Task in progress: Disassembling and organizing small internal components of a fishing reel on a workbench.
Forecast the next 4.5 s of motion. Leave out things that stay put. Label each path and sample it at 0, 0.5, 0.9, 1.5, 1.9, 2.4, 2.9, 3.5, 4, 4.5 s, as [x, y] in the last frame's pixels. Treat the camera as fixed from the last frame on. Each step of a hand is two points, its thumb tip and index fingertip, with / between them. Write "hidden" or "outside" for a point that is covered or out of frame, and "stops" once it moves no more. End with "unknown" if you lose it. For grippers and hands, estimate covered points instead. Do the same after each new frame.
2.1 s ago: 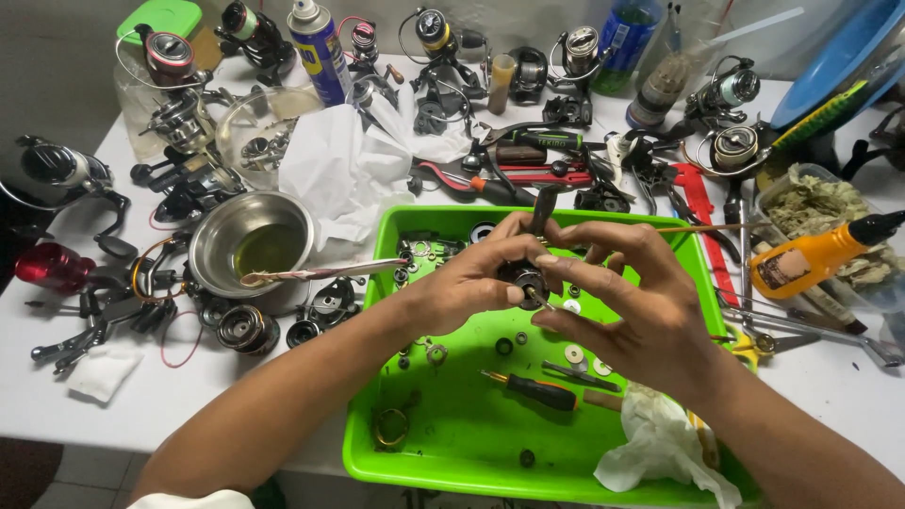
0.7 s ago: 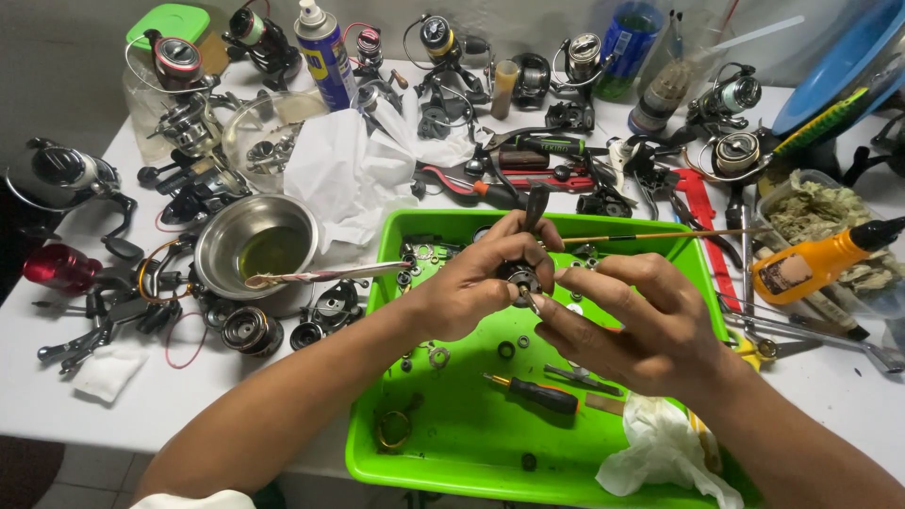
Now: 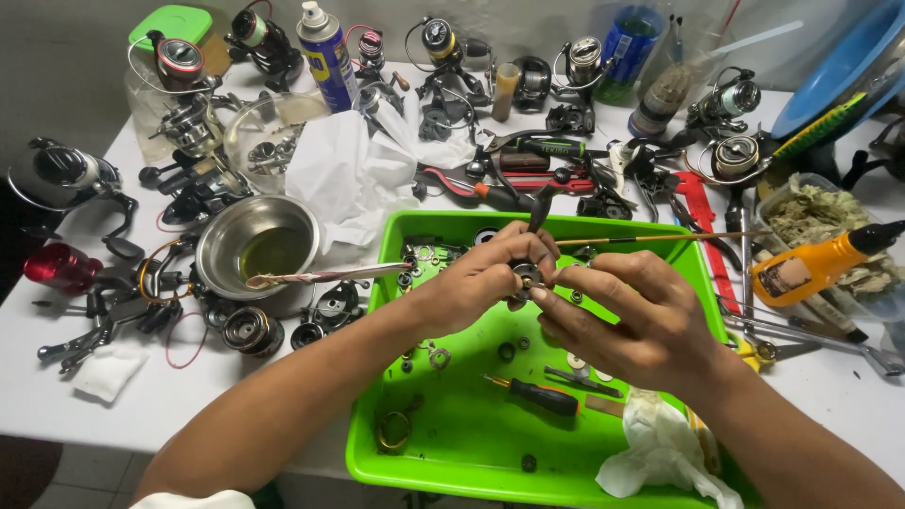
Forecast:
dark fishing reel body with shaft: [520, 276] [524, 278] [522, 278] [520, 275] [506, 235] [456, 222] [383, 203] [348, 196] [355, 202] [357, 205]
left hand: [515, 282]/[547, 282] [513, 286]/[549, 277] [511, 285]/[543, 277] [516, 269]/[541, 270] [497, 231]/[536, 209] [444, 209]/[475, 203] [407, 236]/[405, 196] [374, 220]/[372, 184] [382, 225]/[380, 192] [386, 228]/[384, 196]
right hand: [540, 314]/[537, 297] [548, 322]/[539, 297] [548, 320]/[535, 297] [546, 315]/[536, 284] [568, 298]/[575, 254] [585, 272]/[587, 238] [514, 320]/[495, 287] [479, 326]/[441, 306] [443, 350]/[401, 315] [449, 339]/[441, 324]

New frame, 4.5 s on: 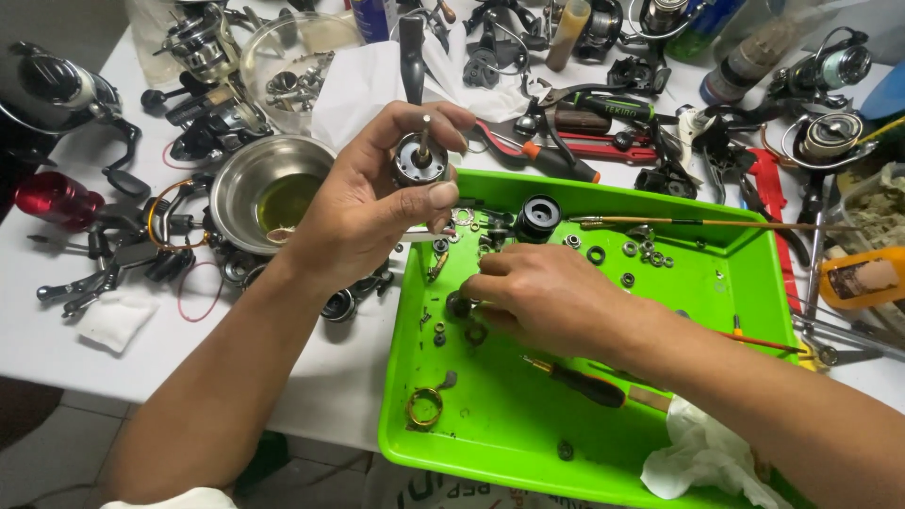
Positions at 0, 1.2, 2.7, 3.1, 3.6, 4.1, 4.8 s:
dark fishing reel body with shaft: [419, 158] [467, 213] [398, 162] [407, 164] [406, 166] [410, 168] [416, 170]
left hand: [452, 191]/[450, 150] [484, 248]/[496, 213] [423, 193]/[430, 153] [433, 197]/[439, 158] [433, 198]/[439, 159] [436, 201]/[442, 163] [442, 203]/[447, 166]
right hand: [486, 314]/[479, 296] [467, 326]/[450, 284] [446, 309]/[447, 302] [523, 339]/[516, 328] [498, 344]/[503, 337] [449, 321]/[443, 310] [516, 297]/[493, 286]

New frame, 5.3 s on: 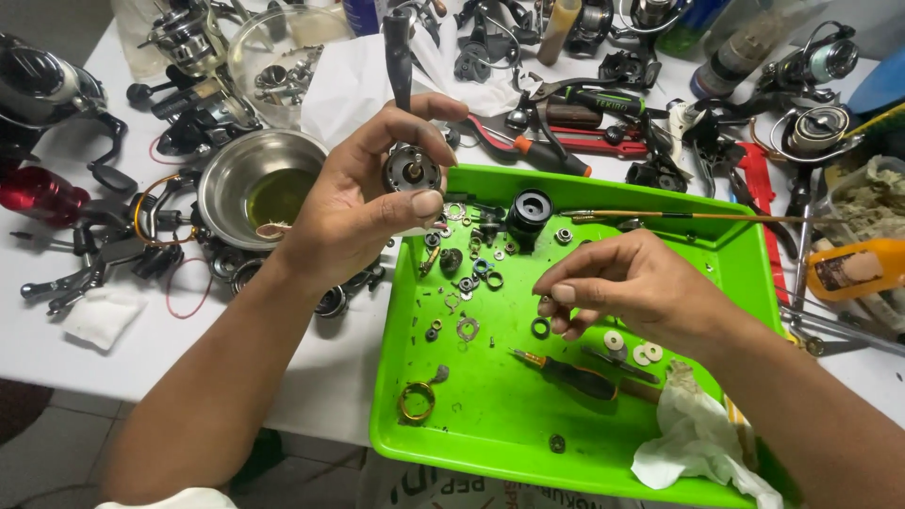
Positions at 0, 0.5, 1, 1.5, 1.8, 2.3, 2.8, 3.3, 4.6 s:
dark fishing reel body with shaft: [410, 168] [412, 169] [411, 171] [411, 171] [410, 171] [404, 165] [401, 163] [391, 146] [466, 209]
tiny metal screw: [544, 297] [550, 317] [551, 340] [492, 341] stops
left hand: [433, 200]/[443, 163] [434, 204]/[442, 167] [434, 205]/[443, 167] [432, 205]/[443, 166] [430, 205]/[442, 164] [424, 200]/[433, 160] [426, 193]/[432, 159] [410, 174]/[416, 140] [490, 242]/[499, 213]
right hand: [557, 298]/[535, 294] [564, 321]/[550, 310] [567, 343]/[553, 328] [510, 332]/[506, 325] [536, 318]/[521, 308] [530, 294]/[510, 279] [502, 287]/[467, 269] [486, 284]/[506, 280] [549, 295]/[556, 302]

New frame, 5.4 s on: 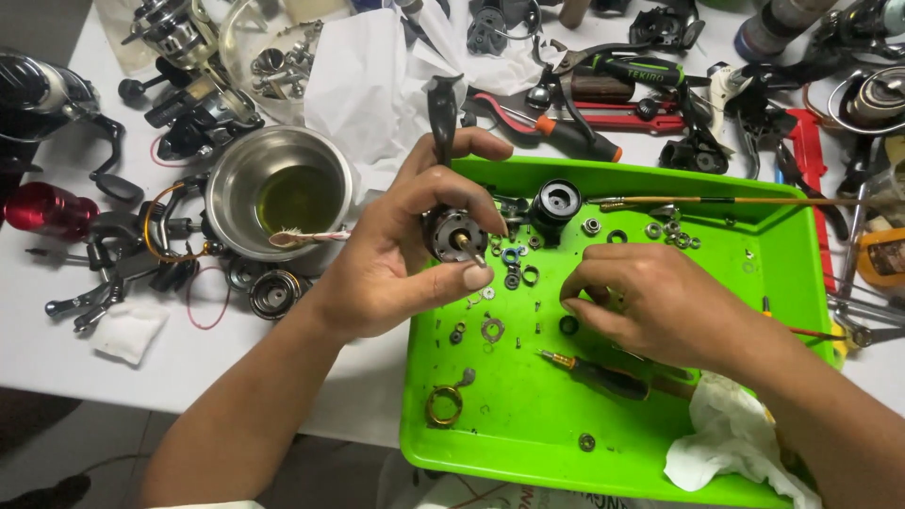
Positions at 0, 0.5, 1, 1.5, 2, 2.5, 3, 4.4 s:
dark fishing reel body with shaft: [455, 233] [400, 185] [376, 170] [370, 160] [364, 163] [359, 171] [361, 169] [385, 181]
left hand: [485, 272]/[494, 231] [433, 216]/[432, 176] [409, 203]/[404, 158] [401, 191]/[400, 151] [395, 193]/[394, 150] [395, 204]/[394, 160] [394, 199]/[394, 158] [419, 213]/[416, 170]
right hand: [568, 309]/[568, 303] [564, 328]/[547, 312] [554, 304]/[547, 284] [494, 281]/[462, 243] [472, 288]/[493, 276] [452, 273]/[462, 264] [453, 272]/[463, 267] [486, 273]/[498, 271]

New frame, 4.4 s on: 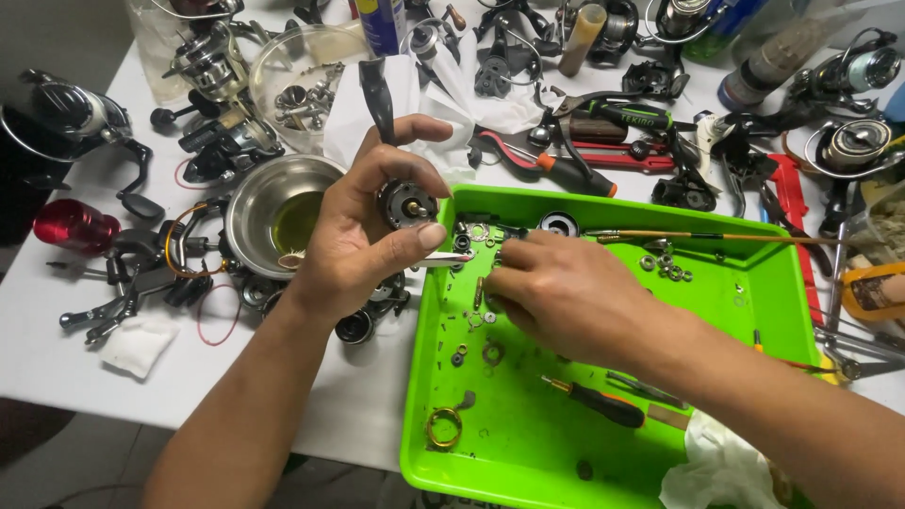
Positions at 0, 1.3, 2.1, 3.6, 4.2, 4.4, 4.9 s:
dark fishing reel body with shaft: [407, 204] [422, 209] stops
left hand: [437, 233]/[435, 194] [450, 238]/[450, 206] stops
right hand: [491, 296]/[503, 295] [542, 306]/[543, 321] [485, 337]/[507, 328] [461, 321]/[477, 307] [468, 260]/[473, 247] [486, 234]/[495, 224] [494, 242]/[484, 230]

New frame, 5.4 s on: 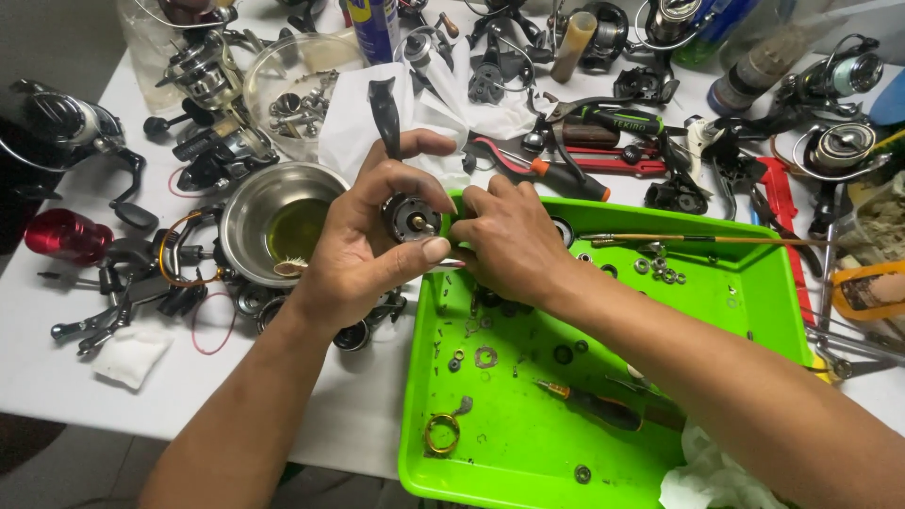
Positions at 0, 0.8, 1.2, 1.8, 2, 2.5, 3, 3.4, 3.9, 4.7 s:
right hand: [445, 258]/[468, 248] [451, 241]/[470, 247] [454, 247]/[469, 243] [506, 374]/[517, 355] [518, 376]/[524, 349] [584, 355]/[567, 330] [571, 342]/[549, 313] [557, 357]/[538, 328] [557, 357]/[526, 327] [543, 265]/[542, 246]

